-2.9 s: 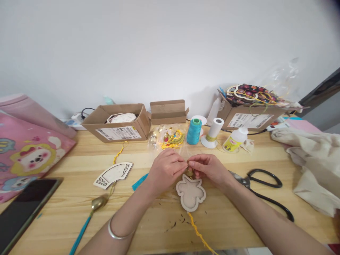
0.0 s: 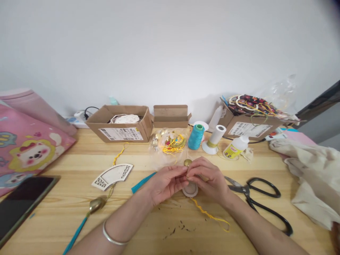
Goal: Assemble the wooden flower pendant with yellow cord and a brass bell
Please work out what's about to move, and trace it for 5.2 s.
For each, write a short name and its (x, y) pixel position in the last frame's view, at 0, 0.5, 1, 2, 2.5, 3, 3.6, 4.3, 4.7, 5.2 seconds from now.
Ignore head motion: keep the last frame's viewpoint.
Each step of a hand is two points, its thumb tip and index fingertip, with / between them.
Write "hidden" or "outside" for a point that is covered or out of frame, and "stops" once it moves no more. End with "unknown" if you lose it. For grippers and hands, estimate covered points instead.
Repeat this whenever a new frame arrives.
small brass bell: (188, 163) (190, 170) (191, 172) (190, 171) (190, 170) (188, 169) (189, 168) (189, 169) (187, 169) hidden
left hand: (187, 169)/(189, 171) (186, 171)/(188, 171) (187, 169)/(191, 170) (189, 170)/(186, 168) (186, 169)/(190, 169) (186, 167)/(190, 164) (186, 167)/(188, 164) (190, 165)/(186, 167) (187, 165)/(183, 165) (185, 170)/(187, 167)
right hand: (189, 177)/(188, 179) (192, 166)/(191, 168) (192, 164)/(191, 167) (187, 174)/(186, 176) (191, 165)/(190, 167) (191, 165)/(188, 166) (192, 165)/(190, 168) (193, 164)/(191, 166) (190, 168)/(188, 170) (188, 168)/(186, 169)

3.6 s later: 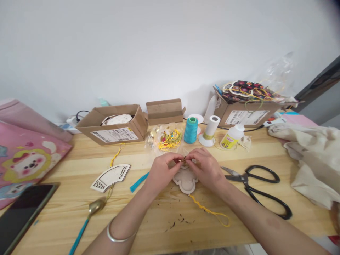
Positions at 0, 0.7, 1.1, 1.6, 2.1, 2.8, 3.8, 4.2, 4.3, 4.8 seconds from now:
wooden flower pendant with yellow cord: (186, 180) (186, 180) (184, 181) (185, 181) (185, 184) (185, 187) stops

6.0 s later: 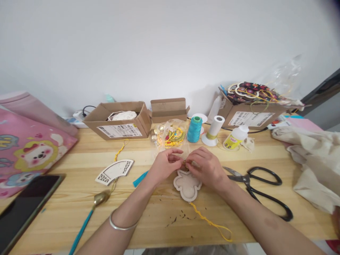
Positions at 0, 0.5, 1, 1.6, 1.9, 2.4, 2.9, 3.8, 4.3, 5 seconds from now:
left hand: (186, 162)/(183, 153) (188, 159)/(182, 151) (186, 162)/(183, 152) (186, 163)/(184, 152) (185, 164)/(184, 153) (186, 161)/(184, 154) (187, 163)/(185, 154) (182, 156)/(188, 153) (185, 159)/(191, 157) (185, 158)/(191, 154)

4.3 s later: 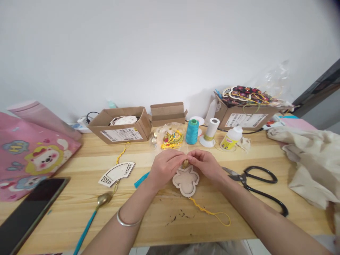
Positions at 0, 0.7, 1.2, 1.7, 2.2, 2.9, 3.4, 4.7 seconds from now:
left hand: (183, 160)/(189, 158) (183, 159)/(189, 155) (181, 158)/(183, 149) (184, 158)/(179, 147) (184, 157)/(179, 146) (184, 159)/(182, 147) (187, 161)/(186, 147) (187, 164)/(187, 156)

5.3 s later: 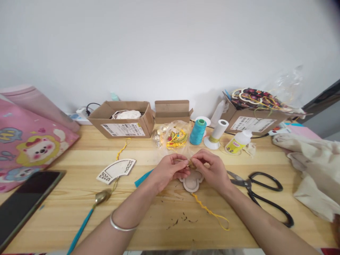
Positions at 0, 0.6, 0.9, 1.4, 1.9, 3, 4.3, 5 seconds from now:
small brass bell: (192, 166) (192, 168) (194, 169) (193, 167) (190, 158) hidden (192, 165) (194, 157)
left hand: (191, 162)/(188, 161) (190, 165)/(190, 167) (192, 166)/(193, 168) (191, 167)/(191, 166) (189, 161)/(186, 159) (187, 160)/(194, 158) (187, 161)/(191, 146) (192, 159)/(186, 144)

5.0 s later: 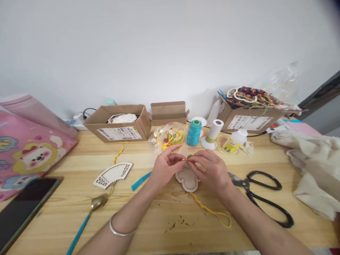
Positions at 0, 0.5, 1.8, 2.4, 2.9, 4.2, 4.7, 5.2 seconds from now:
wooden flower pendant with yellow cord: (189, 178) (188, 180) (190, 186) (196, 189) (198, 190) (199, 193) (188, 186) (189, 185)
small brass bell: (190, 159) (190, 159) (191, 163) (195, 167) (196, 167) (196, 169) hidden hidden
left hand: (187, 161)/(182, 145) (186, 162)/(185, 148) (188, 162)/(189, 161) (189, 165)/(188, 166) (189, 162)/(188, 163) (187, 167)/(187, 165) (187, 166)/(188, 160) (191, 167)/(189, 166)
right hand: (191, 162)/(189, 162) (192, 162)/(189, 165) (188, 166)/(184, 161) (192, 165)/(189, 168) (194, 165)/(189, 168) (194, 166)/(190, 171) (189, 165)/(186, 165) (188, 164)/(187, 165)

